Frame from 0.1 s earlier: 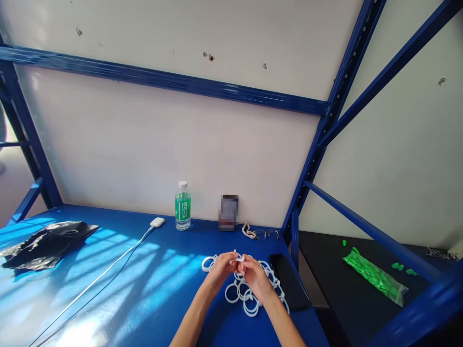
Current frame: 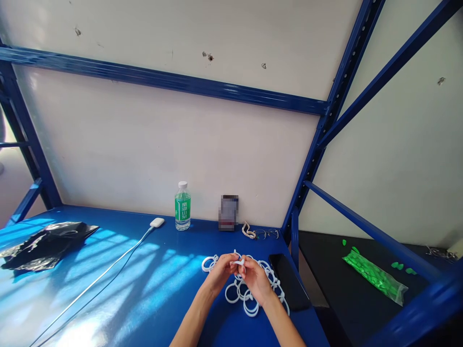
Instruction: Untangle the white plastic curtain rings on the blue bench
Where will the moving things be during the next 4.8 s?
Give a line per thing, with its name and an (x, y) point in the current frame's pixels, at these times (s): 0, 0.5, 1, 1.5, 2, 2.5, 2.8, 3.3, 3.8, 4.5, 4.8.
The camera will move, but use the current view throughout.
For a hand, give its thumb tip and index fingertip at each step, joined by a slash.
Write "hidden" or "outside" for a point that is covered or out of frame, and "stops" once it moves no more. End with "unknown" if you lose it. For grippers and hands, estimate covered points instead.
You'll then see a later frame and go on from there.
white plastic curtain ring: hidden hidden hidden (232, 252) (239, 256) (239, 257) (238, 258) (221, 245) hidden hidden hidden
white plastic curtain ring: (231, 293) (231, 293) (231, 293) (231, 293) (231, 293) (231, 293) (231, 293) (231, 293) (233, 281) (242, 261) (241, 259)
left hand: (238, 256)/(231, 267) (235, 254)/(226, 265) (217, 250)/(218, 255) (227, 248)/(229, 251) (239, 250)/(238, 256) (239, 250)/(233, 265) (235, 252)/(225, 265) (223, 247)/(222, 259) (227, 253)/(228, 256) (245, 257)/(244, 267) (242, 256)/(243, 267)
right hand: (244, 260)/(245, 271) (248, 255)/(246, 270) (234, 270)/(227, 268) (234, 267)/(224, 265) (244, 255)/(240, 253) (243, 259)/(244, 269) (247, 263)/(250, 270) (240, 272)/(240, 270) (240, 271)/(238, 273) (244, 253)/(245, 262) (245, 257)/(249, 270)

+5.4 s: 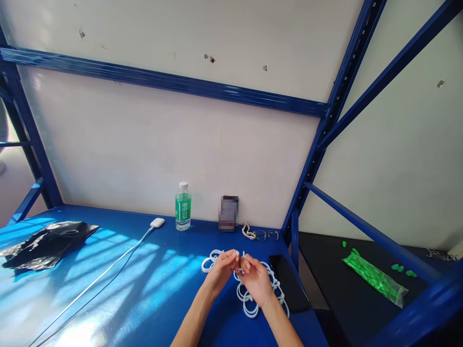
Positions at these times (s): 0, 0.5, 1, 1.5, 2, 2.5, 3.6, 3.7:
white plastic curtain ring: (240, 257) (224, 251) hidden hidden hidden hidden hidden hidden
left hand: (238, 252)/(237, 263) (223, 249)/(225, 256) (238, 254)/(238, 258) (240, 254)/(239, 260) (239, 252)/(232, 267) (234, 249)/(229, 260) (227, 256)/(233, 251) (230, 258)/(241, 248)
right hand: (248, 255)/(251, 269) (246, 262)/(247, 265) (248, 258)/(247, 263) (242, 257)/(241, 261) (247, 263)/(249, 270) (250, 254)/(242, 260) (250, 256)/(240, 254) (249, 253)/(241, 248)

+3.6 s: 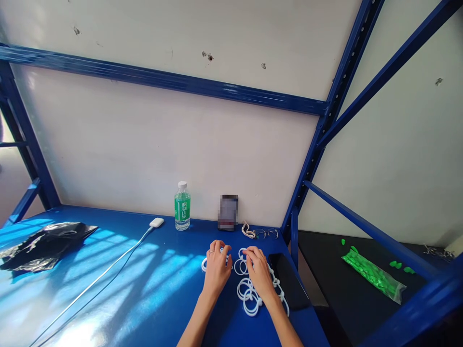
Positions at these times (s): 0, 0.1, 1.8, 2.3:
left hand: (227, 255)/(232, 250) (230, 257)/(240, 247) (241, 256)/(229, 270) (239, 255)/(227, 266)
right hand: (249, 255)/(240, 253) (249, 252)/(240, 247) (244, 261)/(249, 273) (247, 261)/(251, 271)

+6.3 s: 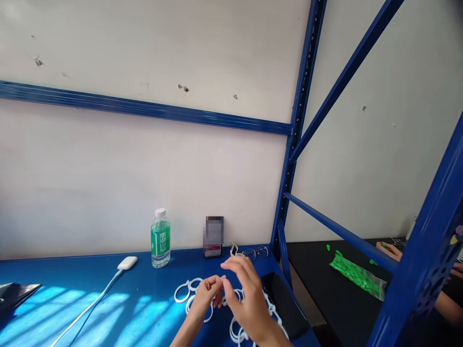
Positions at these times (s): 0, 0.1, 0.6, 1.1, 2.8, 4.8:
white plastic curtain ring: (221, 281) (219, 282) (229, 282) (230, 288) hidden hidden
left hand: (225, 275)/(219, 292) (226, 275)/(222, 293) (228, 276)/(228, 284) (224, 268)/(226, 274) (221, 271)/(221, 274) unknown
right hand: (224, 280)/(220, 268) (221, 280)/(217, 274) (232, 278)/(230, 281) (237, 277)/(244, 290) (233, 271)/(228, 274) (234, 280)/(234, 289)

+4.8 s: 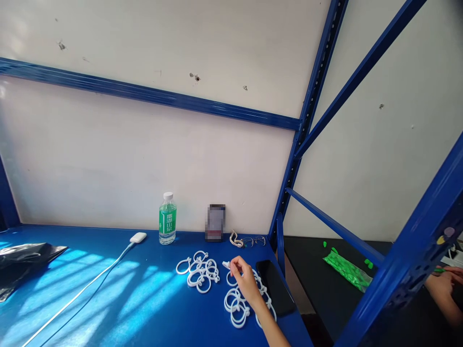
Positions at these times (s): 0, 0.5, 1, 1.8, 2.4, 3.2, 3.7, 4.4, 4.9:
white plastic curtain ring: (227, 265) (228, 265) (229, 264) (234, 266) (209, 258) hidden hidden hidden hidden
white plastic curtain ring: (231, 279) (231, 279) (231, 279) (231, 279) (231, 279) (227, 270) (230, 270) (230, 277) (215, 260)
right hand: (232, 262)/(231, 270) (232, 262)/(232, 270) (235, 259)/(234, 268) (238, 262)/(243, 273) (242, 267)/(239, 271) (234, 266)/(231, 268) (231, 269)/(232, 275) (239, 264)/(240, 278) (233, 276)/(228, 272)

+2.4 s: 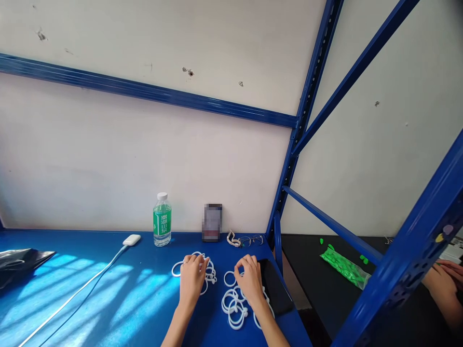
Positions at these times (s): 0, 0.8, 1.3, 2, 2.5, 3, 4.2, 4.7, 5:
white plastic curtain ring: (229, 279) (224, 271) (227, 271) (227, 278) (212, 261) hidden hidden hidden hidden
white plastic curtain ring: hidden hidden hidden hidden hidden (231, 295) (233, 272) (228, 270) (228, 271)
left hand: (209, 257)/(206, 267) (226, 265)/(226, 270) (225, 264)/(219, 278) (227, 267)/(218, 283) (212, 258)/(209, 269) (208, 265)/(211, 264) (232, 271)/(233, 270) (229, 265)/(226, 275) (228, 267)/(219, 281)
right hand: (239, 267)/(237, 271) (232, 266)/(228, 268) (228, 269)/(230, 275) (236, 264)/(238, 278) (231, 277)/(225, 273) (234, 288)/(229, 292) (237, 260)/(233, 258) (229, 264)/(229, 275) (231, 265)/(233, 279)

